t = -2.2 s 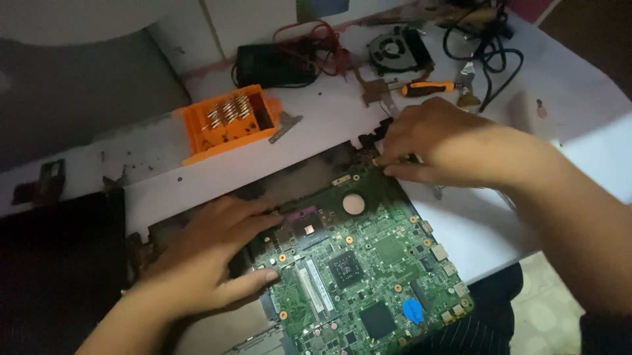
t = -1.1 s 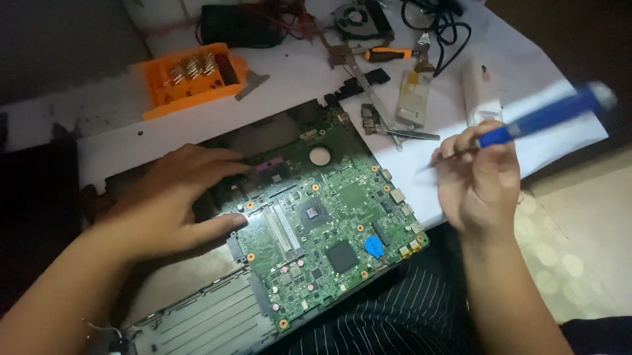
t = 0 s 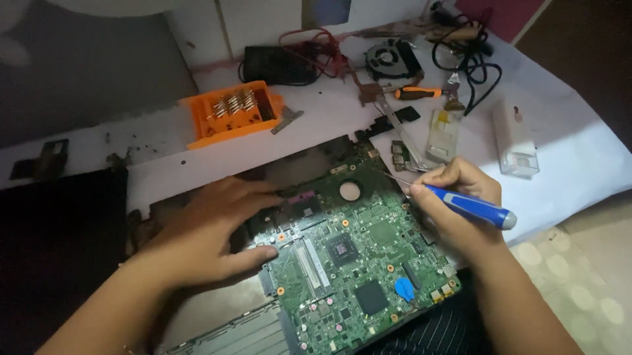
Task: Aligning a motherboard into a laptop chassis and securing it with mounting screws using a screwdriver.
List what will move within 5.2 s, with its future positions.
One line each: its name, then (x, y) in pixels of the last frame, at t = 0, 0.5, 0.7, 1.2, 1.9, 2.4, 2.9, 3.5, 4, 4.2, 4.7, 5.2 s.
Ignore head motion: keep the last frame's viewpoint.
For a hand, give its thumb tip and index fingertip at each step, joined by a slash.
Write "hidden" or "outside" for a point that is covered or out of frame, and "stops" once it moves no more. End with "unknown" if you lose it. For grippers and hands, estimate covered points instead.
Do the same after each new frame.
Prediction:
blue-handled screwdriver: (459, 201) (435, 201) (441, 196) (449, 246) (383, 307) (395, 302) (385, 307) (371, 349) outside (384, 333) (444, 297) (409, 65)
left hand: (273, 254)/(284, 202) (273, 253)/(284, 201) (274, 254)/(283, 201) (245, 227)/(275, 202) (245, 227)/(280, 201) (248, 224)/(284, 202) (241, 222)/(279, 201) stops
right hand: (412, 190)/(436, 195) (399, 190)/(419, 185) (403, 186)/(422, 179) (397, 253)/(414, 221) (347, 292)/(352, 280) (358, 287)/(362, 281) (351, 301)/(353, 287) (341, 336)/(345, 314) (323, 343)/(331, 325) (353, 325)/(348, 309) (398, 277)/(409, 272) (377, 81)/(378, 97)

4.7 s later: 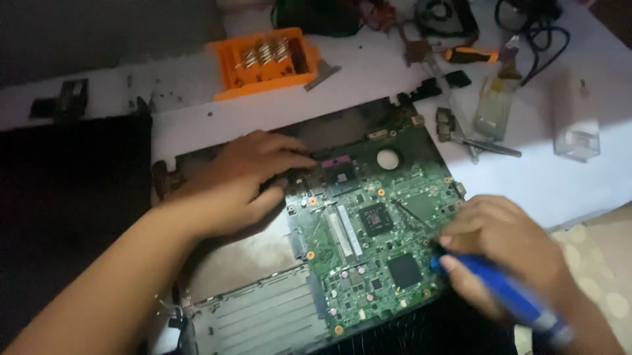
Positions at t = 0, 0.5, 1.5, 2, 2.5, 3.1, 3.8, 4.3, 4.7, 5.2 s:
blue-handled screwdriver: (494, 280) (482, 16) (501, 33) (490, 38) (478, 50) (466, 60) (481, 45) (479, 47) (483, 45) (491, 42)
right hand: (442, 255)/(454, 251) (437, 35)/(437, 55) (464, 40)/(463, 50) (442, 59)/(457, 75) (434, 83)/(443, 92) (427, 96)/(434, 103) (438, 70)/(445, 78) (436, 68)/(445, 79) (438, 64)/(448, 72) (443, 57)/(450, 67)

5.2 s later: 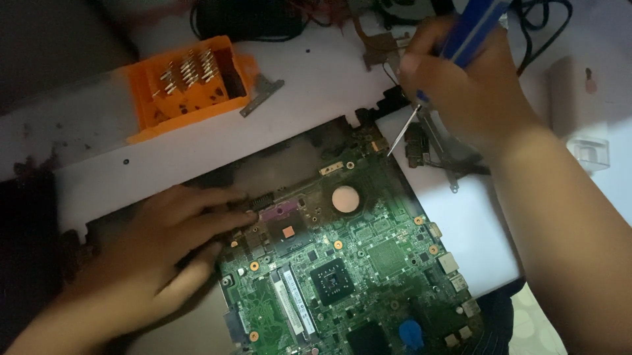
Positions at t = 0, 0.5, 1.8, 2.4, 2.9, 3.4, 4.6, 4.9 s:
blue-handled screwdriver: (462, 43) (468, 41) (369, 188) (538, 31) (497, 3) outside (469, 13) (470, 11)
left hand: (211, 250)/(252, 215) (209, 250)/(251, 217) (214, 248)/(243, 212) (202, 236)/(229, 209) (63, 170)/(67, 136) (79, 182)/(71, 124) (88, 181)/(106, 141) (119, 179)/(141, 147)
right hand: (402, 65)/(412, 79) (408, 61)/(418, 70) (356, 228)/(340, 205) outside/(513, 41) (478, 0)/(473, 9) outside (465, 9)/(483, 3) (465, 8)/(478, 11)

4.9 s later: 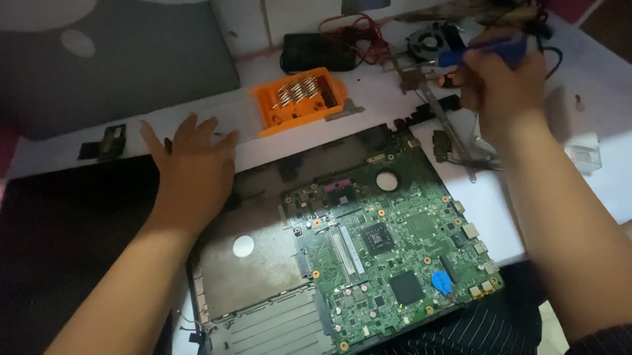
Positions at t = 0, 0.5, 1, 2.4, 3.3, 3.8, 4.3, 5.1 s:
blue-handled screwdriver: (472, 55) (484, 48) (541, 38) (537, 62) (310, 102) (294, 149) (298, 138) (304, 113)
orange bit case with clear lid: (297, 100) (300, 101) (302, 106) (323, 109) (304, 109) stops
small mounting screw: hidden hidden hidden hidden hidden (223, 147) (221, 138) (219, 133)
left hand: (217, 163)/(235, 142) (193, 168)/(222, 151) (200, 174)/(223, 156) (247, 162)/(233, 128) (182, 154)/(198, 131) (185, 152)/(203, 132) (206, 142)/(214, 124) (227, 148)/(229, 130)
right hand: (469, 54)/(478, 55) (492, 36)/(492, 44) (557, 24)/(560, 47) outside/(531, 45) (324, 108)/(313, 92) (314, 169)/(289, 147) (320, 156)/(299, 134) (332, 121)/(311, 106)

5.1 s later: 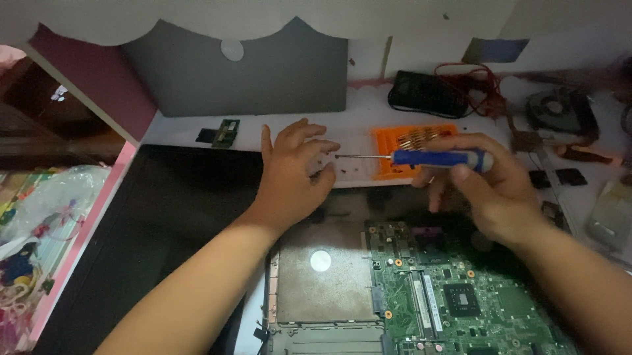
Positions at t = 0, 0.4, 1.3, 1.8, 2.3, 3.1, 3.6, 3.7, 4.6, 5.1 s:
blue-handled screwdriver: (427, 158) (435, 150) (445, 151) (447, 152) (444, 186) (482, 162) stops
small mounting screw: (338, 156) (339, 155) (344, 167) (348, 169) (352, 182) (368, 184) stops
left hand: (329, 167)/(337, 151) (340, 163)/(339, 159) (346, 171)/(339, 171) (349, 173)/(342, 174) (340, 175)/(343, 172) (367, 190)/(361, 177) (365, 189)/(358, 181) (363, 191)/(359, 181) (358, 184)/(362, 180) (355, 182)/(359, 179)
right hand: (456, 173)/(434, 153) (468, 147)/(443, 143) (478, 144)/(452, 142) (478, 146)/(455, 143) (465, 203)/(441, 182) (518, 162)/(491, 149) (513, 164)/(486, 152) stops

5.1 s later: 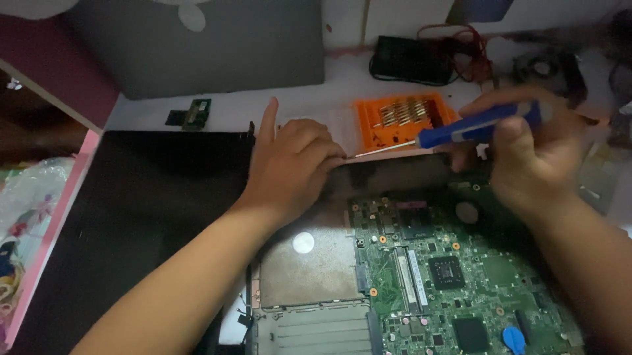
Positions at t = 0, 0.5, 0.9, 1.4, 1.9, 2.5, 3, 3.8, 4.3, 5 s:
blue-handled screwdriver: (464, 129) (469, 125) (468, 125) (467, 126) (465, 130) (463, 132) (457, 130) (459, 149) (453, 169) (376, 158)
small mounting screw: (349, 158) (347, 156) (347, 157) (347, 158) (343, 160) (355, 167) (361, 179) (356, 198) (352, 209) hidden
left hand: (336, 157)/(339, 154) (338, 158)/(339, 156) (340, 158)/(339, 155) (339, 158)/(340, 156) (336, 161)/(339, 157) (348, 176)/(347, 169) (353, 191)/(351, 178) (336, 219)/(348, 203) (347, 222)/(356, 183) (346, 225)/(357, 185)
right hand: (500, 131)/(471, 115) (517, 120)/(485, 110) (514, 122)/(479, 111) (514, 121)/(480, 112) (489, 132)/(472, 120) (474, 143)/(464, 119) (464, 142)/(444, 124) (477, 166)/(451, 140) (482, 193)/(432, 161) (366, 199)/(355, 142)

